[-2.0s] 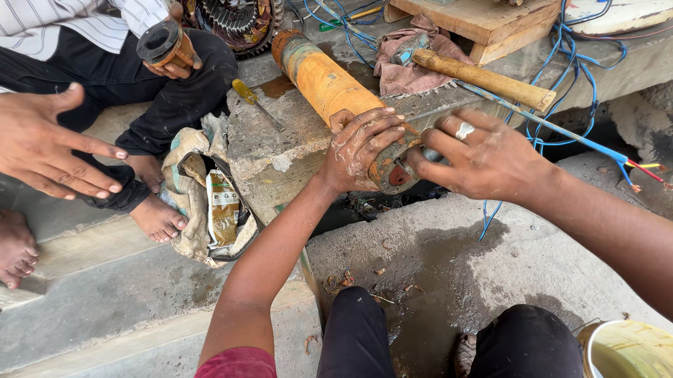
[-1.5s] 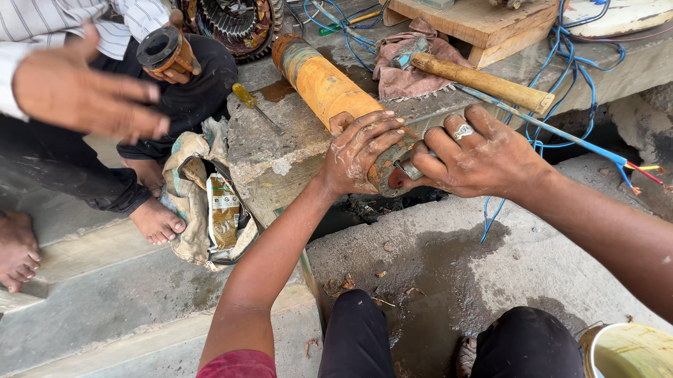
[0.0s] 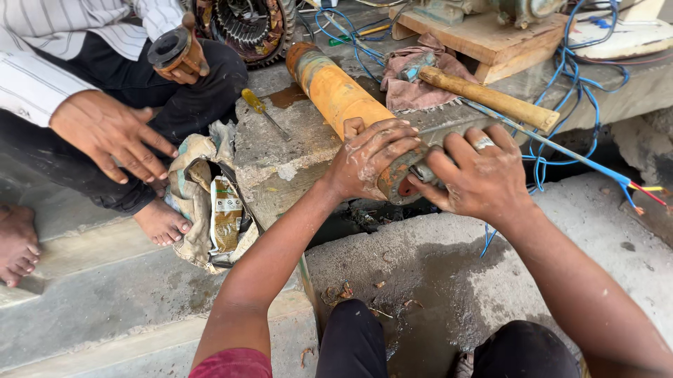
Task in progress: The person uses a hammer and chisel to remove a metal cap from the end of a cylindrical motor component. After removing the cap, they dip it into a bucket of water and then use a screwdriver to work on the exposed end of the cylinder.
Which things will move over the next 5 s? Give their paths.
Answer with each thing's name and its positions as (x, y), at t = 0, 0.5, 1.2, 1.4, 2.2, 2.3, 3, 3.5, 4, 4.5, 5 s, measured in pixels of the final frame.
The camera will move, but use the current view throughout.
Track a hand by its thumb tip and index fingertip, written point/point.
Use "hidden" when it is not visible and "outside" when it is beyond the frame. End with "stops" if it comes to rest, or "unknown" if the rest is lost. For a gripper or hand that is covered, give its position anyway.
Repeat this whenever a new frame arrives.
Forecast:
grey metal chisel-like tool: (431, 168) (466, 150) (474, 152) (486, 142) (478, 174) (482, 173) (482, 165) (481, 165) (467, 179) (462, 184) (454, 181)
left hand: (392, 199)/(415, 141) (403, 194)/(418, 140) (402, 196)/(415, 143) (404, 195)/(414, 143) (398, 197)/(415, 144) (399, 196)/(414, 143) (404, 194)/(415, 145) stops
right hand: (410, 180)/(442, 163) (422, 194)/(429, 180) (445, 183)/(424, 174) (464, 181)/(437, 173) (466, 192)/(453, 183) (469, 192)/(451, 181) (437, 200)/(442, 177) (456, 198)/(452, 177) (440, 201)/(460, 174) (436, 193)/(461, 169) (458, 177)/(463, 165)

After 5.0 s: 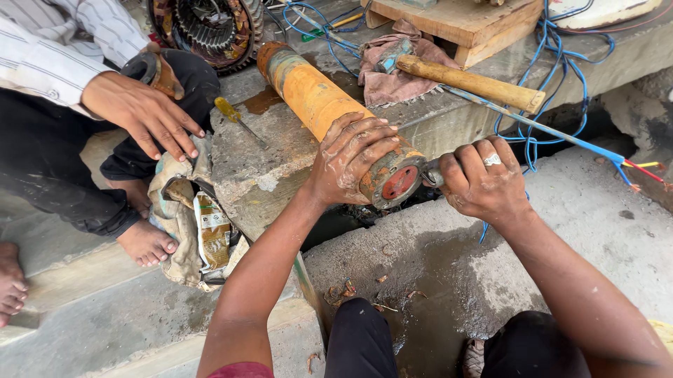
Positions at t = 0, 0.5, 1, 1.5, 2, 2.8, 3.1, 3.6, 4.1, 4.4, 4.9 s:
grey metal chisel-like tool: (440, 175) (441, 177) (442, 175) (467, 171) (470, 162) (490, 163) (476, 165) (480, 124) (412, 94) (404, 97) (415, 94)
left hand: (391, 191)/(397, 141) (392, 195)/(396, 142) (388, 193)/(400, 138) (388, 189)/(396, 138) (390, 189)/(394, 141) (368, 208)/(383, 143) (399, 232)/(363, 178) (379, 273)/(366, 262) (369, 283)/(359, 275) (375, 282)/(365, 274) (362, 292)/(353, 284)
right hand: (443, 171)/(447, 158) (427, 171)/(449, 159) (427, 183)/(445, 172) (427, 184)/(436, 178) (427, 187)/(438, 182) (454, 161)/(472, 167) (452, 156)/(464, 159) (492, 71)/(481, 86) (376, 106)/(379, 93) (379, 98)/(385, 82) (427, 63)/(433, 64)

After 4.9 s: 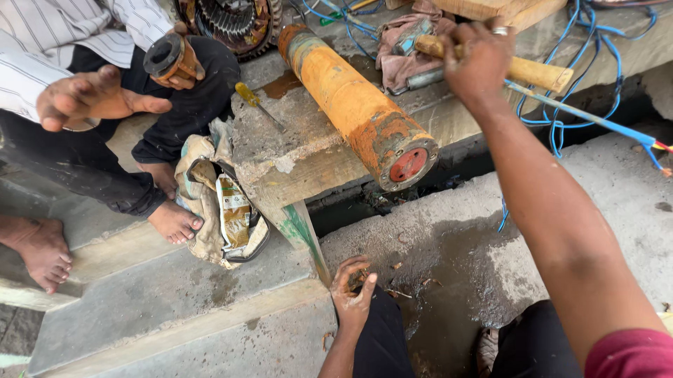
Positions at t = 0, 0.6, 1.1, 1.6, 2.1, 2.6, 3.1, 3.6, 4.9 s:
hammer with wooden handle: (486, 61) (486, 61) (486, 61) (486, 61) (486, 61) (486, 61) (486, 61) (480, 57) (490, 132)
left hand: (376, 274)/(367, 267) (396, 272)/(394, 263) (386, 280)/(382, 270) (376, 266)/(372, 258) (358, 261)/(347, 248) (338, 263)/(328, 251) (317, 206)/(301, 195) (366, 38)/(400, 42) (379, 39)/(401, 79)
right hand: (447, 43)/(453, 45) (469, 112)/(470, 110) (502, 84)/(507, 84) (515, 88)/(578, 38) (504, 84)/(536, 52) (442, 120)/(447, 110) (502, 77)/(506, 77) (435, 59)/(456, 37) (471, 140)/(472, 111)

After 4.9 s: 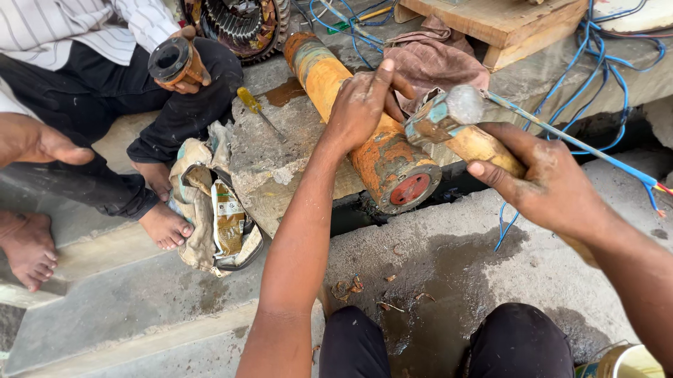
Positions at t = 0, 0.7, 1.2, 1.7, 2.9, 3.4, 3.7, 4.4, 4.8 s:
orange cylindrical motor body: (360, 118) (356, 118) (357, 119) (357, 119) (381, 109) stops
hammer with wooden handle: (496, 160) (467, 166) (464, 163) (464, 167) (502, 142) (501, 156) (521, 187) (521, 237) (514, 217)
left hand: (389, 58)/(408, 98) (384, 57)/(406, 96) (387, 61)/(409, 95) (387, 60)/(408, 96) (466, 75)/(468, 58) (458, 77)/(465, 55) (451, 82)/(465, 63) (459, 77)/(463, 66) (460, 72)/(456, 79)
right hand: (476, 167)/(478, 136) (457, 173)/(462, 142) (448, 166)/(454, 136) (449, 173)/(451, 142) (489, 163)/(488, 124) (473, 164)/(484, 128) (504, 208)/(549, 170) (499, 246)/(559, 253) (498, 227)/(540, 212)

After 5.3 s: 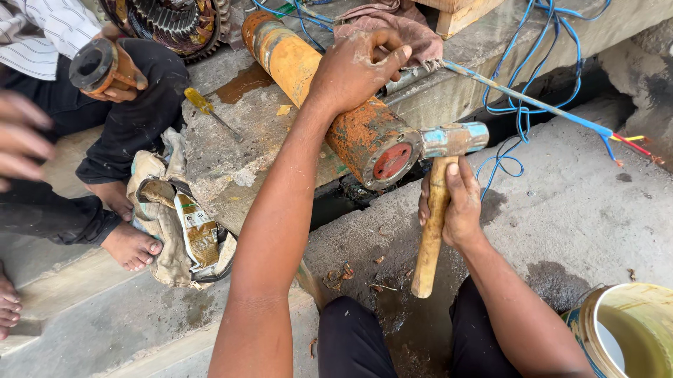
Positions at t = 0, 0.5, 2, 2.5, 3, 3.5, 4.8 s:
orange cylindrical motor body: (327, 94) (327, 95) (349, 86) (337, 90) (319, 98) (323, 98) (336, 105)
hammer with wooden handle: (440, 189) (434, 193) (370, 195) (496, 200) (500, 52) (481, 52) (479, 45)
left hand: (407, 51)/(400, 54) (410, 49)/(400, 49) (459, 48)/(437, 56) (441, 67)/(419, 66) (390, 45)/(390, 59) (376, 28)/(381, 56) (407, 58)/(406, 51)
right hand: (458, 163)/(442, 161) (445, 167)/(433, 170) (359, 211)/(378, 184) (455, 196)/(500, 187) (429, 45)/(451, 18) (414, 41)/(421, 33) (199, 121)/(163, 70)

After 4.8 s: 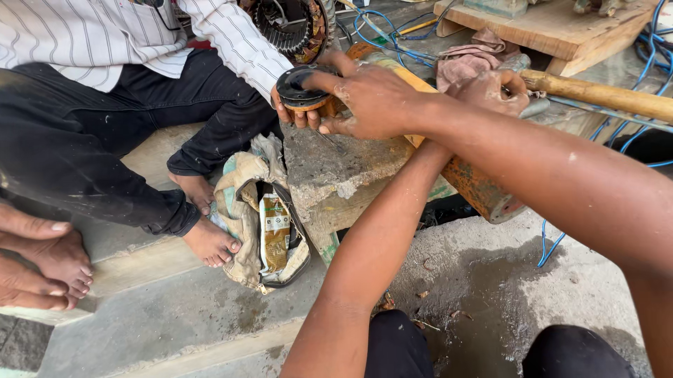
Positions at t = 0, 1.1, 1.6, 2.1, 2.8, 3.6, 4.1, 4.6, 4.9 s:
rusty orange and black metal end cap: (305, 90) (407, 70) (558, 250) (506, 246) (509, 249) (495, 281) (534, 290) outside outside
left hand: (526, 99)/(523, 92) (498, 90)/(496, 75) (485, 91)/(487, 77) (446, 83)/(440, 63) (476, 252)/(463, 238) (447, 311)/(467, 268) (507, 285)/(506, 267) outside outside
right hand: (325, 132)/(306, 83) (410, 93)/(415, 61) (587, 259)/(564, 242) (541, 242)/(510, 231) (549, 246)/(509, 225) (491, 306)/(528, 296) (521, 318)/(529, 291) outside outside

